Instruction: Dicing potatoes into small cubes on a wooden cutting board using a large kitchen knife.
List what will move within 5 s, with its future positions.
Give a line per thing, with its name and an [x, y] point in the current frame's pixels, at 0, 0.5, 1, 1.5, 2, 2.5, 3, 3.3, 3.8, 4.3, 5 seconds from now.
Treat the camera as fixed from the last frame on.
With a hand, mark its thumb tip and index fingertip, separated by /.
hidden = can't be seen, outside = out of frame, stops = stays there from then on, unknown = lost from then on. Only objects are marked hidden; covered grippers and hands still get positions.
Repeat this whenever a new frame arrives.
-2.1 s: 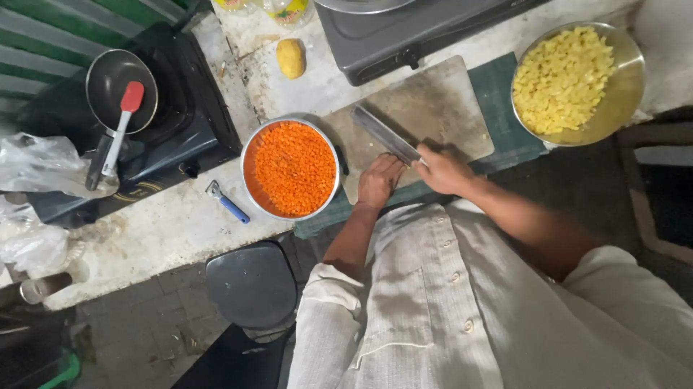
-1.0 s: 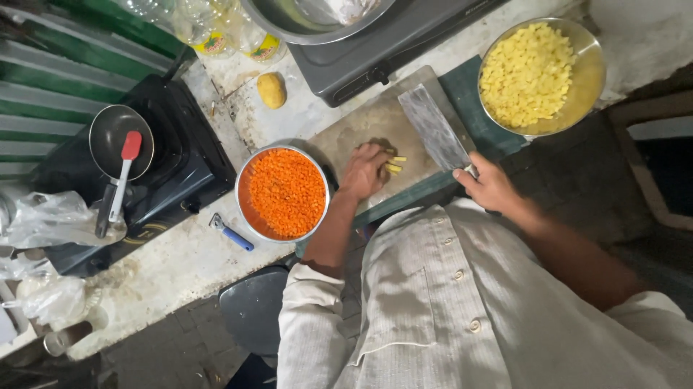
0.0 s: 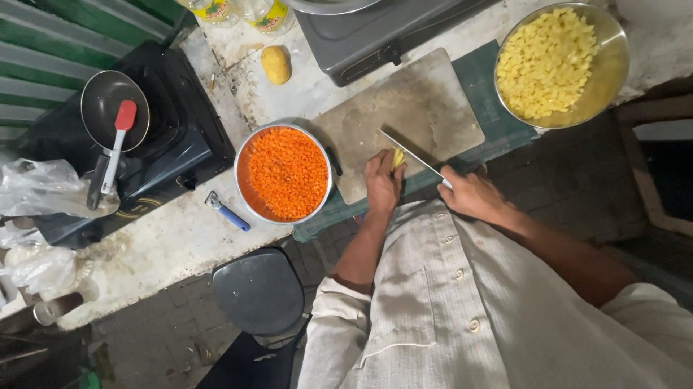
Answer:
steel cleaver knife: [415, 157] [411, 156] [391, 147] [379, 140] [373, 133] [378, 138] [380, 143] [379, 140] [375, 141] [365, 136] [377, 145]
left hand: [405, 165]/[392, 150] [402, 168]/[397, 161] [399, 164]/[395, 162] [399, 164]/[397, 161] [402, 172]/[397, 162] [395, 169]/[393, 167] stops
right hand: [444, 189]/[448, 182] [440, 189]/[445, 185] [422, 170]/[428, 166] [410, 167]/[417, 158] [404, 157]/[410, 148] [410, 166]/[417, 153] [410, 170]/[418, 161] [412, 167]/[417, 153] [406, 165]/[413, 154] [398, 160]/[402, 149] [410, 174]/[414, 158]

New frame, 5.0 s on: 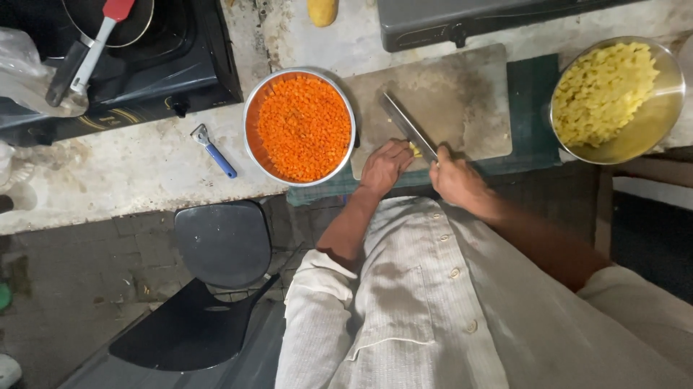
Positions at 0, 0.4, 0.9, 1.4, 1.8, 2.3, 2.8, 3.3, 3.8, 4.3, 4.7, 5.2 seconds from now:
steel cleaver knife: [409, 126] [400, 114] [409, 131] [404, 125] [408, 133] [402, 123] [401, 127] [401, 128] [392, 123] [420, 131] [409, 142] [484, 165]
bunch of cut potato pieces: [415, 149] [413, 150] [411, 151] [413, 155] [413, 156] [410, 155] [408, 156] [407, 157] [423, 149] [442, 139] [444, 142] [434, 142]
left hand: [416, 157]/[412, 155] [413, 161]/[410, 158] [412, 157]/[411, 153] [411, 158]/[410, 157] [410, 156]/[410, 156] [411, 160]/[408, 156] [412, 159]/[409, 156] [405, 161]/[404, 160] [406, 158]/[404, 158] [406, 152]/[404, 142] [470, 186]/[480, 150] [435, 163]/[429, 124]
right hand: [434, 166]/[442, 151] [427, 148]/[434, 139] [432, 172]/[440, 161] [428, 160]/[436, 145] [432, 172]/[440, 162] [428, 156]/[433, 150] [424, 167]/[433, 151] [424, 164]/[432, 160] [416, 158]/[425, 146] [463, 173]/[464, 157] [466, 189]/[472, 180] [525, 214]/[530, 211]

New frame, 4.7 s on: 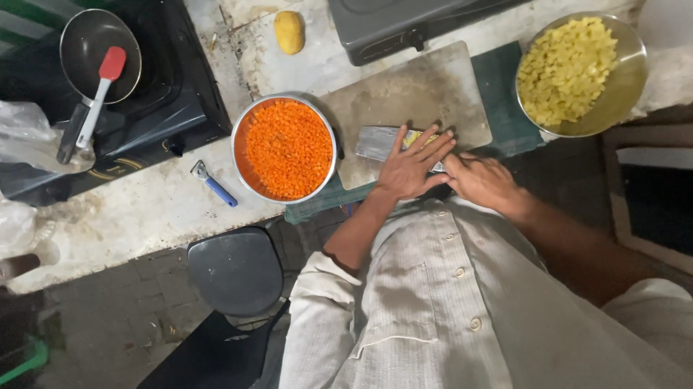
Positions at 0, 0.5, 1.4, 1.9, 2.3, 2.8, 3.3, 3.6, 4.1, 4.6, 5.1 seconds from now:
steel cleaver knife: [388, 146] [464, 156] [451, 129] [416, 122] [398, 124] [490, 134] [598, 187] [551, 138] [502, 124] [664, 109] [625, 106]
bunch of cut potato pieces: [415, 139] [405, 141] [405, 141] [432, 125] [455, 111] [488, 92] hidden hidden hidden hidden hidden
left hand: [452, 178]/[455, 142] [417, 162]/[406, 126] [420, 157]/[385, 106] [421, 133]/[403, 111] [404, 127]/[388, 110] [499, 71]/[491, 55] [623, 48]/[638, 18] [461, 116]/[456, 117] [404, 183]/[404, 179] [557, 123]/[568, 115] [322, 36]/[314, 37]
right hand: [450, 182]/[454, 173] [512, 198]/[518, 194] [470, 169]/[474, 162] [420, 164]/[418, 167] [408, 165]/[403, 173] [487, 189]/[492, 202] [584, 236]/[592, 250] [544, 192]/[541, 197] [508, 179]/[507, 178] [609, 176]/[615, 181] [582, 170]/[591, 180]

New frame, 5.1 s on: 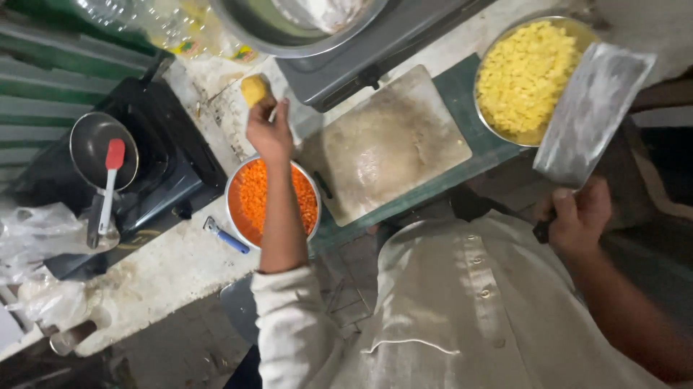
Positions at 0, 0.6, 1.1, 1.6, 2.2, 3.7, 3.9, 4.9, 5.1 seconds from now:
steel cleaver knife: [590, 117] [481, 160] [404, 149] [398, 164] [399, 176] [385, 164] [375, 160] [411, 161] [407, 168]
whole peeled potato: [254, 91] [249, 83] [387, 169] [387, 170] [385, 169] [388, 171] [387, 169] stops
left hand: [283, 100]/[276, 102] [270, 84]/[249, 78] [398, 167]/[372, 157] [394, 180]/[385, 169] [394, 182]/[385, 165] [397, 183]/[383, 166] [396, 184]/[382, 166] [404, 176]/[392, 164] [403, 178]/[392, 165]
right hand: [559, 186]/[572, 195] [497, 214]/[507, 215] [432, 184]/[429, 166] [427, 191]/[419, 176] [436, 209]/[428, 193] [429, 196]/[425, 185] [417, 191]/[413, 180] [447, 195]/[452, 187] [444, 200]/[448, 193]

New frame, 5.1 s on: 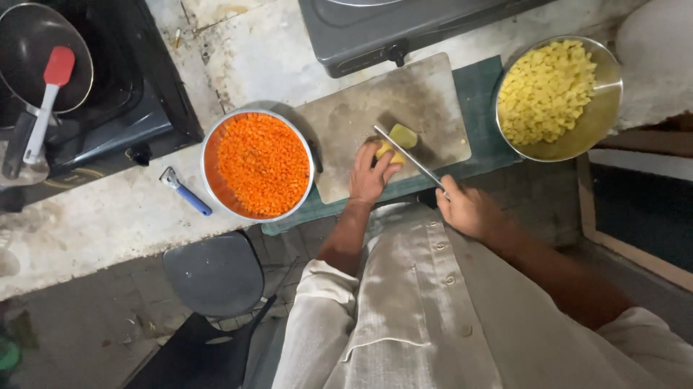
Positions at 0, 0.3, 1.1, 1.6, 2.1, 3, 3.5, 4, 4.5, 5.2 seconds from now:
steel cleaver knife: [410, 158] [407, 162] [386, 145] [402, 140] [410, 162] [404, 162] [397, 157] [391, 146] [408, 146] [414, 156]
right hand: [441, 197]/[446, 190] [435, 201]/[443, 201] [418, 179]/[421, 178] [430, 181]/[434, 172] [443, 202]/[446, 198] [439, 198]/[442, 198] [430, 191]/[435, 193] [422, 178]/[422, 166] [436, 180]/[429, 176] [440, 200]/[443, 191]

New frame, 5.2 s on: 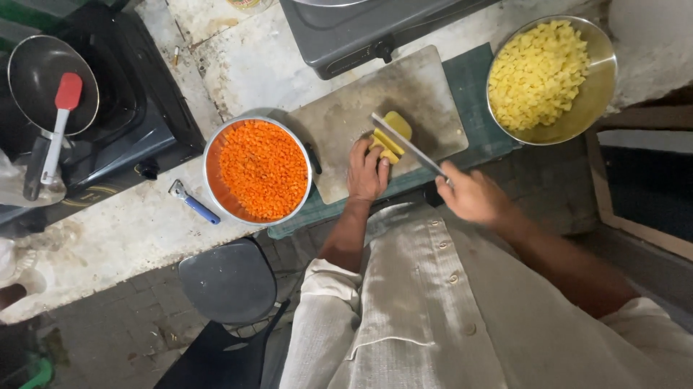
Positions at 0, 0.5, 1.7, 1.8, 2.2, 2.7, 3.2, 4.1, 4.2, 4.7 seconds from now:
steel cleaver knife: [409, 146] [407, 156] [381, 142] [383, 142] [402, 143] [402, 140] [409, 130] [408, 148] stops
right hand: [438, 188]/[442, 179] [439, 193]/[441, 186] [412, 170]/[413, 166] [414, 172]/[416, 166] [426, 170]/[425, 150] [429, 173]/[419, 151] [432, 164]/[429, 146] [437, 182]/[426, 165] stops

